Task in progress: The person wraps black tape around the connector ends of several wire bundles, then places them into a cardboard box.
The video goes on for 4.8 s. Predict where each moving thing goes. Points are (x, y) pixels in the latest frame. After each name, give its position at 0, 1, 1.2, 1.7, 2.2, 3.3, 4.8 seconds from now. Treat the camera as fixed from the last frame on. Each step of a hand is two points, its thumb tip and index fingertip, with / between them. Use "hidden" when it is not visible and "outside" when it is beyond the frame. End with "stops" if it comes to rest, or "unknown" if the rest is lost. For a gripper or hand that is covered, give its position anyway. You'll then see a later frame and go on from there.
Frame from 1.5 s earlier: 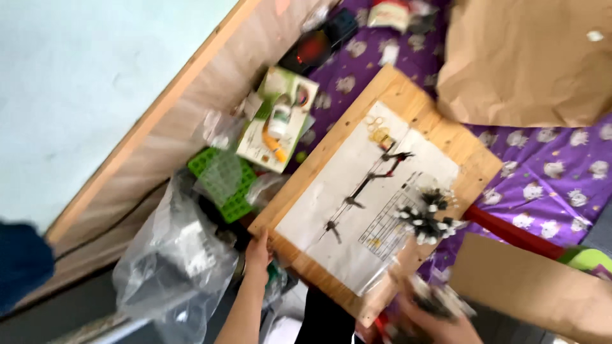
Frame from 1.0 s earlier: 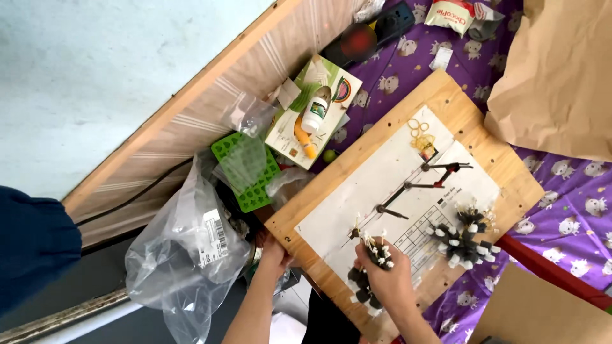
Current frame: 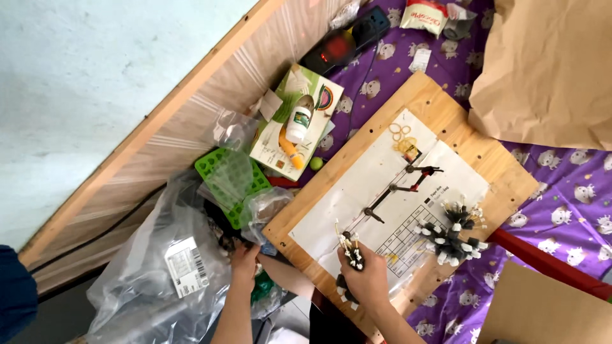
bunch of wires with white connectors and black wraps: (351, 266) (450, 230) (450, 205) (433, 206) (426, 210) (428, 210) (479, 229)
small cardboard piece with L-shaped black tape patch: hidden (304, 222) (314, 217) (323, 215) (314, 220) (318, 239) (318, 239)
short black foam tape strip: hidden hidden hidden hidden hidden (391, 188) (481, 180)
left hand: (257, 245)/(254, 245) (272, 219)/(261, 211) (288, 214)/(280, 204) (309, 204)/(308, 198) (312, 212)/(320, 196) (389, 201)/(378, 190) (453, 177)/(438, 174)
right hand: (340, 251)/(342, 259) (443, 203)/(442, 209) (444, 180)/(442, 185) (429, 186)/(430, 187) (420, 188)/(420, 190) (422, 188)/(421, 189) (474, 204)/(475, 204)

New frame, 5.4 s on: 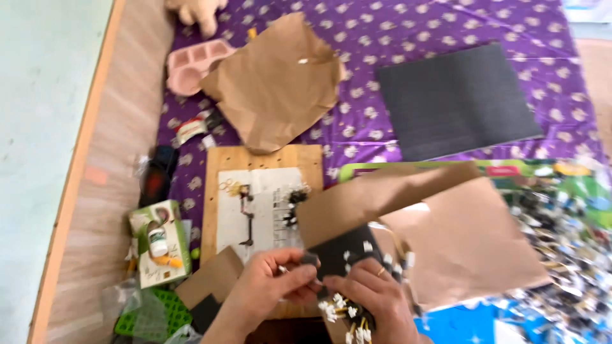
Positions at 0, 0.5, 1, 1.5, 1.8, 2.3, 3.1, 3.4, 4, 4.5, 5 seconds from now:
bunch of wires with white connectors and black wraps: (352, 315) outside outside outside outside outside outside outside outside outside outside
short black foam tape strip: (310, 260) outside outside outside outside hidden hidden hidden hidden hidden hidden
yellow wire with white connectors: hidden (419, 297) (419, 297) (419, 297) (419, 297) (419, 297) (419, 297) (419, 297) (419, 297) (446, 333) outside
left hand: (314, 270)/(319, 265) outside outside/(484, 334) outside/(472, 320) outside/(479, 315) outside (486, 315)/(471, 279) (455, 309)/(448, 285) (435, 324)/(431, 325) (461, 337)/outside (405, 297)/(392, 281)
right hand: (331, 312)/(325, 283) outside outside outside outside outside outside outside outside (508, 339)/(491, 329) (444, 333)/(441, 324)

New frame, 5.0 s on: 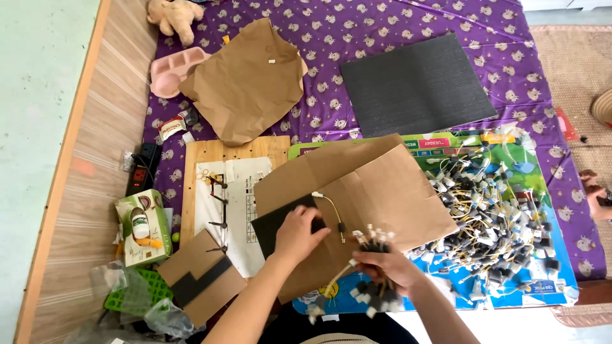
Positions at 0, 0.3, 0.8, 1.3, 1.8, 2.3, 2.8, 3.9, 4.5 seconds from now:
bunch of wires with white connectors and black wraps: (377, 268) (369, 267) (371, 269) (376, 260) (386, 257) (390, 257) (389, 255) (376, 250) (394, 242)
yellow wire with white connectors: (334, 283) (322, 268) (329, 292) (324, 278) (311, 210) (326, 202) (331, 201) (330, 196) (314, 205)
long black foam tape strip: hidden hidden (312, 219) (310, 220) (327, 254) (341, 254) (344, 252) (326, 252) (332, 223)
left hand: (329, 234)/(321, 224) (311, 216)/(313, 209) (310, 205)/(312, 212) (312, 204)/(314, 207) (343, 229)/(342, 244) (356, 230)/(348, 248) (359, 226)/(352, 246) (342, 218)/(334, 238) (333, 233)/(338, 218)
right hand: (354, 257)/(357, 252) (350, 253)/(353, 248) (349, 259)/(340, 221) (360, 245)/(352, 225) (364, 236)/(364, 231) (364, 238)/(370, 228) (363, 235)/(368, 227) (354, 242)/(363, 243) (368, 232)/(374, 224)

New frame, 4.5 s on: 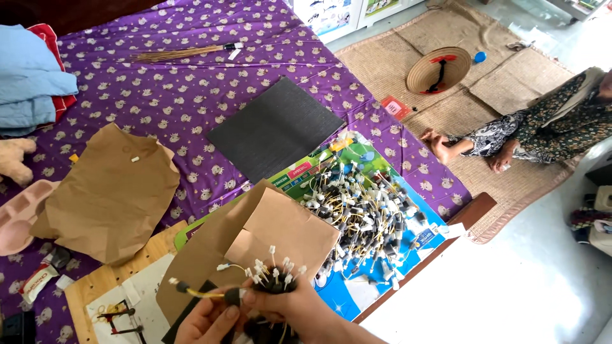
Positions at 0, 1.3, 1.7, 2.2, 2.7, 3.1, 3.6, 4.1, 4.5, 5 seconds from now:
bunch of wires with white connectors and black wraps: (272, 291) (295, 308) (300, 295) (301, 302) (296, 306) (298, 313) (297, 308) (321, 286) (312, 282) (298, 299)
yellow wire with white connectors: (203, 293) (222, 330) (222, 291) (214, 280) (205, 309) (201, 337) (262, 297) hidden hidden hidden
yellow wire with white connectors: (237, 267) (237, 267) (237, 267) (237, 267) (237, 267) (237, 267) (237, 267) (240, 274) (259, 273) (251, 311)
long black foam tape strip: (232, 298) (233, 308) (245, 304) (256, 290) (249, 300) (250, 315) hidden hidden hidden hidden
left hand: (236, 309)/(238, 288) (225, 306)/(225, 300) (248, 335)/(249, 325) (243, 326)/(246, 294) (253, 328)/(247, 286) (249, 335)/(242, 303) (269, 323)/(281, 339) (254, 283)/(250, 294) (259, 293)/(260, 302) (232, 331)/(239, 336)
right hand: (243, 299)/(249, 286) (264, 314)/(280, 300) (269, 288)/(274, 283) (275, 292)/(274, 285) (265, 306)/(267, 294) (267, 304)/(260, 299) (270, 282)/(257, 278) (301, 269)/(308, 262) (287, 263)/(283, 253) (273, 295)/(266, 297)

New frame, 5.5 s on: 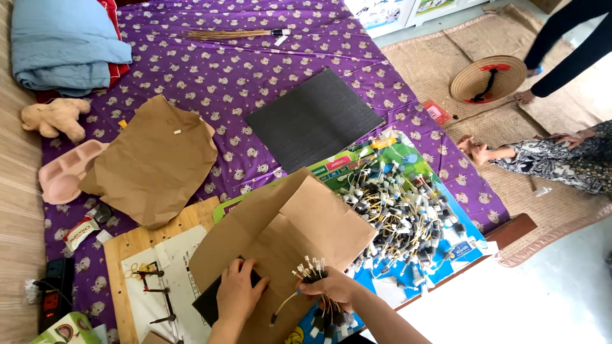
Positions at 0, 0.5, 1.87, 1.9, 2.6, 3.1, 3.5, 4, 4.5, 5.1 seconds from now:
bunch of wires with white connectors and black wraps: (323, 296) (322, 295) (314, 289) (315, 289) (310, 294) (306, 299) (297, 303) (308, 310) (313, 311) (314, 298)
yellow wire with white connectors: (285, 303) (277, 303) (251, 298) (252, 293) (242, 275) (226, 286) (224, 282) (212, 332) outside (209, 334)
long black foam tape strip: hidden hidden (235, 300) (229, 287) (259, 304) (269, 285) (263, 301) (264, 293) (260, 319) (271, 298)
left hand: (268, 280)/(256, 264) (244, 274)/(247, 256) (240, 282)/(244, 281) (228, 277)/(231, 276) (263, 278)/(261, 301) (270, 277)/(272, 300) (268, 274)/(262, 301) (263, 285)/(264, 273) (257, 297)/(250, 290) (286, 329)/(277, 324)
right hand: (299, 287)/(298, 282) (297, 283)/(297, 282) (292, 271)/(282, 270) (293, 268)/(281, 268) (287, 270)/(285, 268) (282, 277)/(286, 273) (272, 305)/(284, 295) (285, 307)/(286, 300) (283, 325)/(291, 316) (286, 283)/(296, 288)

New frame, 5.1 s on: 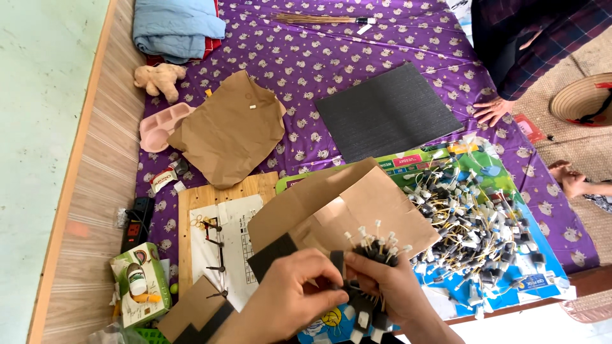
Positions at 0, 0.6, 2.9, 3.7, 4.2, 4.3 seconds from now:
bunch of wires with white connectors and black wraps: (371, 279) (373, 281) (422, 255) (518, 199) (459, 178) (462, 179)
yellow wire with white connectors: (303, 267) (304, 245) hidden hidden hidden hidden
long black foam tape strip: (337, 265) (336, 246) hidden hidden hidden hidden
left hand: (347, 296)/(339, 289) (340, 275)/(344, 250) (567, 68)/(542, 79) (345, 73)/(344, 82) unknown
right hand: (346, 258)/(354, 265) (350, 260)/(353, 252) (403, 236)/(408, 229) (493, 190)/(506, 196) (458, 184)/(467, 187) (462, 182)/(472, 186)

